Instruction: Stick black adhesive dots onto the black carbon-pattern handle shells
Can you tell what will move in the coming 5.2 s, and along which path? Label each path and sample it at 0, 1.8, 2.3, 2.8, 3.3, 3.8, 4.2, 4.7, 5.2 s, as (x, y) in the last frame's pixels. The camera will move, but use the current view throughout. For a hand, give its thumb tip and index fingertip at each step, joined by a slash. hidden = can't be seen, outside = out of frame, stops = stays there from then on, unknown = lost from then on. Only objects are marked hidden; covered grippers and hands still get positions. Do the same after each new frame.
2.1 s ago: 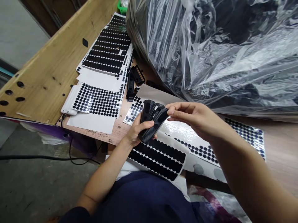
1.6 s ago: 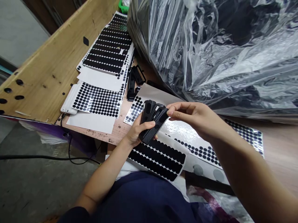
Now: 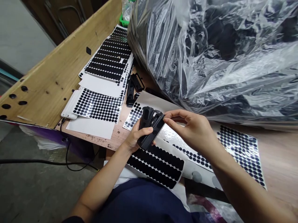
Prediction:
black carbon-pattern handle shell: hidden hidden hidden hidden hidden (133, 83) (133, 83) (133, 83) (125, 78)
black carbon-pattern handle shell: hidden hidden hidden hidden (146, 119) (154, 128) (160, 135) stops
black carbon-pattern handle shell: hidden hidden hidden hidden (135, 100) (134, 118) stops
black carbon-pattern handle shell: hidden hidden hidden hidden (156, 121) (161, 123) (164, 124) stops
black carbon-pattern handle shell: hidden hidden hidden hidden hidden (149, 92) (151, 90) (150, 94) (129, 76)
sheet of black oblong adhesive pads: (155, 165) (164, 156) (156, 162) (150, 166) (149, 165) (153, 165) (152, 164) (153, 164) (155, 163)
left hand: (154, 127)/(150, 120) (169, 140)/(167, 131) (165, 154)/(169, 145) (159, 151)/(161, 142) (158, 149)/(161, 144) (159, 150)/(162, 146) (160, 151)/(163, 145) (159, 151)/(162, 146) (161, 145)/(161, 141)
right hand: (163, 119)/(164, 119) outside (164, 118)/(157, 117) (122, 100)/(123, 95) (140, 115)/(133, 109) (149, 115)/(143, 116) (157, 103)/(149, 94) (156, 102)/(153, 99) (127, 86)/(130, 80)

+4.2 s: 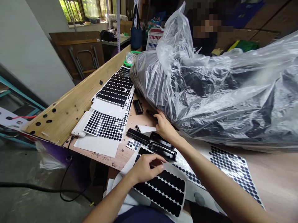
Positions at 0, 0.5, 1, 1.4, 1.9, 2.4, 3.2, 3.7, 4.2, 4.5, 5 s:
black carbon-pattern handle shell: (138, 107) (138, 107) (132, 103) (176, 137) (185, 157) (158, 149) (155, 150) stops
black carbon-pattern handle shell: (152, 114) (152, 117) (134, 102) (181, 142) stops
left hand: (164, 168)/(167, 163) (164, 169)/(166, 164) (165, 163)/(164, 159) (165, 165)/(167, 162) (163, 155)/(166, 155) (161, 155)/(160, 149) (154, 149)/(158, 145) (153, 150)/(157, 143) (154, 150)/(157, 143) (153, 150)/(157, 142) (155, 150)/(157, 146)
right hand: (157, 124)/(151, 116) (157, 124)/(154, 121) (133, 110)/(135, 105) (178, 145)/(178, 140) (185, 141)/(180, 145) (190, 163)/(188, 163) (172, 156)/(174, 160) (154, 152)/(158, 153) (152, 151)/(157, 154) (153, 151)/(158, 154) (157, 145)/(162, 146)

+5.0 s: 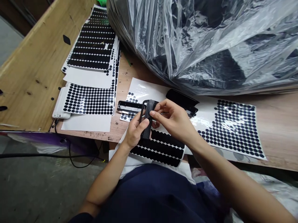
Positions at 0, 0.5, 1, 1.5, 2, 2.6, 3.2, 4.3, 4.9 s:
black carbon-pattern handle shell: (147, 119) (134, 113) (124, 116) (135, 115) (145, 121) (144, 122) (145, 122) (136, 116) (137, 117)
black carbon-pattern handle shell: (163, 114) (163, 114) (163, 114) (163, 114) hidden hidden hidden (158, 111) (143, 122)
sheet of black oblong adhesive pads: (158, 147) (155, 147) (153, 149) (152, 151) (153, 154) stops
left hand: (148, 118)/(150, 112) (128, 110)/(139, 118) (119, 112)/(131, 124) (133, 111)/(138, 115) (140, 119)/(148, 122) (141, 119)/(149, 122) (142, 120)/(151, 120) (139, 115)/(142, 115) (142, 118)/(145, 118)
right hand: (149, 111)/(157, 112) (149, 122)/(151, 119) (147, 128)/(143, 120) (149, 128)/(148, 130) (155, 106)/(158, 108) (150, 107)/(154, 111) (154, 108)/(154, 110) (161, 114)/(162, 116) (151, 117)/(151, 112)

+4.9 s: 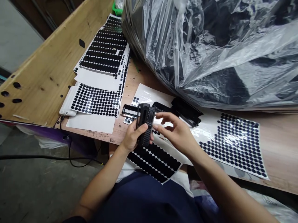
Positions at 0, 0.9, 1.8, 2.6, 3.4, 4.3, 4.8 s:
black carbon-pattern handle shell: (147, 126) (144, 124) (144, 123) (149, 129) (147, 128) (147, 128) (133, 120)
black carbon-pattern handle shell: (133, 111) (133, 111) (133, 111) (133, 111) (133, 111) (133, 111) (147, 113)
left hand: (147, 123)/(149, 123) (143, 119)/(146, 121) (143, 120)/(146, 122) (145, 125)/(151, 126) (145, 124)/(151, 126) (145, 124)/(150, 126) (128, 116)/(140, 120)
right hand: (156, 123)/(156, 118) (149, 122)/(153, 125) (148, 119)/(155, 120) (161, 115)/(163, 118) (156, 116)/(159, 118) (156, 117)/(161, 108) (150, 116)/(152, 117)

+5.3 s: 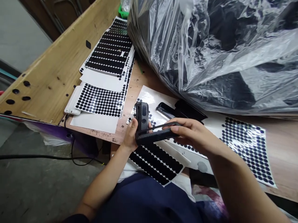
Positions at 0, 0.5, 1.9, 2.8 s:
black carbon-pattern handle shell: (143, 118) (137, 118) (139, 120) (139, 120)
black carbon-pattern handle shell: (158, 134) (143, 124) stops
left hand: (134, 117)/(147, 121) (139, 116)/(144, 117) (141, 118)/(145, 118) (142, 118)/(145, 119)
right hand: (166, 126)/(164, 127) (153, 116)/(151, 117) (146, 126)/(150, 126) (146, 125)/(150, 129)

